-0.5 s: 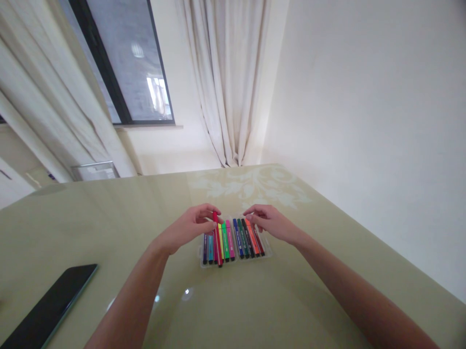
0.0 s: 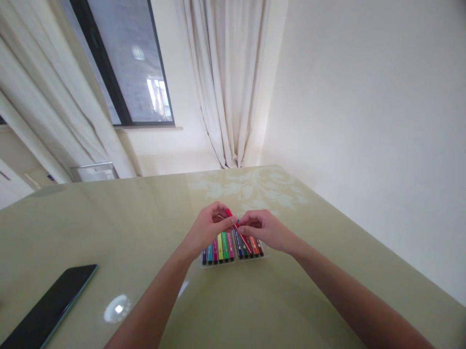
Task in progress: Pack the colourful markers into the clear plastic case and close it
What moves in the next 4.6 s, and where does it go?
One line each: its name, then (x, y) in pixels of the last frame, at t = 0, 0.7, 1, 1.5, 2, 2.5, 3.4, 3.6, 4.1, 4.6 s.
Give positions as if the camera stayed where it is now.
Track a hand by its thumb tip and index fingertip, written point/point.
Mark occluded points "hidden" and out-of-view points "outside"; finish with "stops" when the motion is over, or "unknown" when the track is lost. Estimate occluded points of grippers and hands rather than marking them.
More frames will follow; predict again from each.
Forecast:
clear plastic marker case: (234, 243) (234, 241) (234, 241) (233, 241) (219, 246) (192, 246) (205, 252) (206, 251) (206, 256) (215, 267)
red marker: (239, 233) (262, 233) (260, 236) (260, 237) (238, 225) hidden hidden hidden hidden hidden
dark blue and dark green markers: (242, 246) (242, 246) (242, 246) (242, 246) (232, 245) hidden hidden hidden hidden hidden
black and orange markers: (253, 246) (253, 246) (253, 246) (253, 246) (237, 237) hidden hidden hidden hidden hidden
left hand: (238, 218)/(231, 216) (224, 240)/(221, 222) (225, 240)/(221, 221) (215, 229)/(207, 215) (192, 228)/(201, 231) (194, 247)/(183, 229) (202, 260)/(198, 239) (203, 261)/(200, 241) (204, 260)/(202, 243) (221, 280)/(220, 249)
right hand: (238, 230)/(240, 232) (258, 229)/(260, 231) (259, 232)/(259, 231) (257, 233)/(264, 236) (242, 219)/(240, 223) (211, 265)/(199, 248) (206, 268)/(193, 259) (207, 268)/(194, 262) (214, 259)/(215, 227) (233, 245)/(223, 234)

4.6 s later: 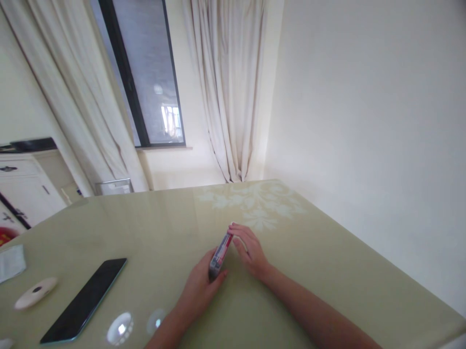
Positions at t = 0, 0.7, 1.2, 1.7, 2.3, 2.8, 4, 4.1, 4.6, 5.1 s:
clear plastic marker case: (221, 254) (246, 269) (295, 243) (293, 245) (277, 239) (223, 272) (224, 291) (224, 292) (230, 292) (233, 289)
left hand: (225, 271)/(224, 247) (225, 284)/(226, 262) (218, 274)/(220, 270) (209, 261)/(199, 278) (211, 258)/(204, 277) (238, 292)/(227, 256) (224, 292)/(225, 268) (226, 294)/(228, 272) (232, 301)/(233, 276) (200, 267)/(207, 253)
right hand: (235, 241)/(227, 233) (231, 286)/(229, 263) (280, 250)/(271, 231) (245, 260)/(245, 260) (278, 236)/(286, 233) (239, 258)/(235, 262) (248, 269)/(240, 251) (249, 269)/(241, 255) (253, 258)/(247, 261) (262, 247)/(256, 241)

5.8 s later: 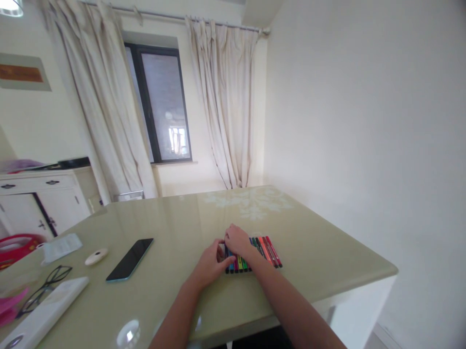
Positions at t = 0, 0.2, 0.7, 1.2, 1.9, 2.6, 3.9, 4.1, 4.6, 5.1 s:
purple and light blue markers: (229, 262) (230, 259) (231, 259) (231, 256) (234, 244) (218, 235) (195, 247) stops
magenta and yellow markers: (238, 264) (238, 264) (238, 264) (238, 264) (238, 264) (238, 264) (242, 252) (244, 251) (225, 242) (207, 241)
left hand: (234, 257)/(227, 244) (239, 277)/(232, 249) (240, 276)/(231, 245) (241, 276)/(230, 245) (241, 271)/(229, 248) (216, 242)/(217, 236) (239, 268)/(233, 250) (237, 267)/(232, 249) (225, 245)/(225, 238) (205, 247)/(205, 245)
right hand: (227, 234)/(226, 239) (227, 235)/(227, 239) (221, 233)/(227, 239) (222, 233)/(227, 236) (240, 216)/(242, 227) (238, 220)/(233, 227) (233, 224)/(238, 234) (243, 217)/(246, 230) (228, 222)/(228, 233) (239, 225)/(238, 234)

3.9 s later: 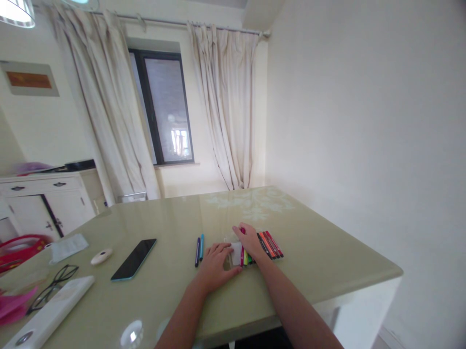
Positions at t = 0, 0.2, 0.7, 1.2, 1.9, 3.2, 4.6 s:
magenta and yellow markers: (244, 252) (245, 251) (226, 242) (208, 241) (190, 247) stops
green and pink markers: (251, 260) (251, 260) (251, 260) (251, 260) (248, 255) (210, 238) (195, 246)
dark blue and dark green markers: (259, 246) (259, 246) (259, 246) hidden hidden (251, 244) (251, 234)
left hand: (241, 269)/(236, 251) (239, 267)/(234, 249) (227, 246)/(228, 239) (207, 247)/(207, 246) (240, 269)/(240, 253) (204, 250)/(209, 239) (237, 262)/(236, 250)
right hand: (235, 225)/(240, 235) (245, 217)/(248, 231) (230, 223)/(230, 234) (241, 226)/(241, 235) (236, 231)/(239, 236) (250, 222)/(248, 229) (245, 222)/(248, 223)

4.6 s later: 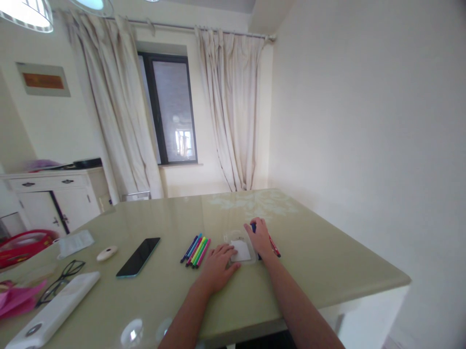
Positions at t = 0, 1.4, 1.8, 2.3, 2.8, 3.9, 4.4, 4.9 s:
dark blue and dark green markers: (255, 236) (236, 233) (214, 241) (206, 247) stops
black and orange markers: (265, 245) (265, 245) (264, 246) (264, 248) (264, 249) (217, 246) (206, 244) (208, 245)
left hand: (239, 264)/(238, 252) (225, 247)/(226, 234) (210, 250)/(208, 244) (232, 255)/(232, 244) (236, 261)/(237, 253) (212, 249)/(208, 247) (203, 247)/(196, 240) (238, 262)/(236, 251)
right hand: (248, 224)/(250, 225) (243, 221)/(238, 227) (257, 229)/(255, 233) (252, 232)/(253, 233) (251, 222)/(256, 230) (267, 231)/(267, 234) (265, 229)/(264, 231) (262, 228)/(263, 231)

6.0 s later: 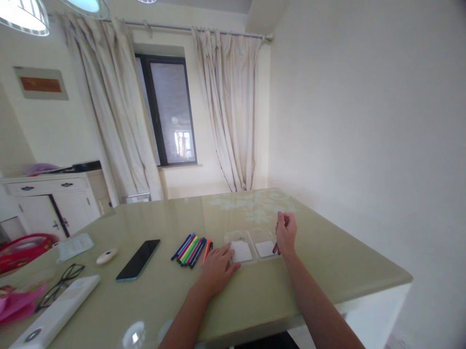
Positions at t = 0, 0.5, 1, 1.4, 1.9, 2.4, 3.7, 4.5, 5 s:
clear plastic marker case: (253, 246) (256, 249) (257, 249) (257, 249) (261, 248) (274, 242) stops
red marker: (278, 238) (238, 248) (228, 242) (224, 241) (213, 248) (204, 248) (223, 261) stops
reddish-brown marker: (276, 246) (236, 252) (228, 242) (222, 243) (212, 249) (203, 249) (196, 260) (221, 243) (214, 248)
left hand: (238, 264)/(236, 253) (239, 257)/(234, 240) (229, 249)/(228, 242) (218, 249)/(220, 248) (211, 251)/(208, 246) (202, 250)/(198, 246) (227, 259)/(224, 262) (219, 246)/(221, 247) (215, 247)/(219, 245)
right hand: (280, 213)/(280, 218) (243, 217)/(238, 225) (234, 221)/(231, 226) (231, 223)/(225, 225) (240, 243)/(239, 237) (257, 236)/(251, 234) (236, 234)/(233, 235) (223, 243)/(218, 244) (240, 231)/(238, 232)

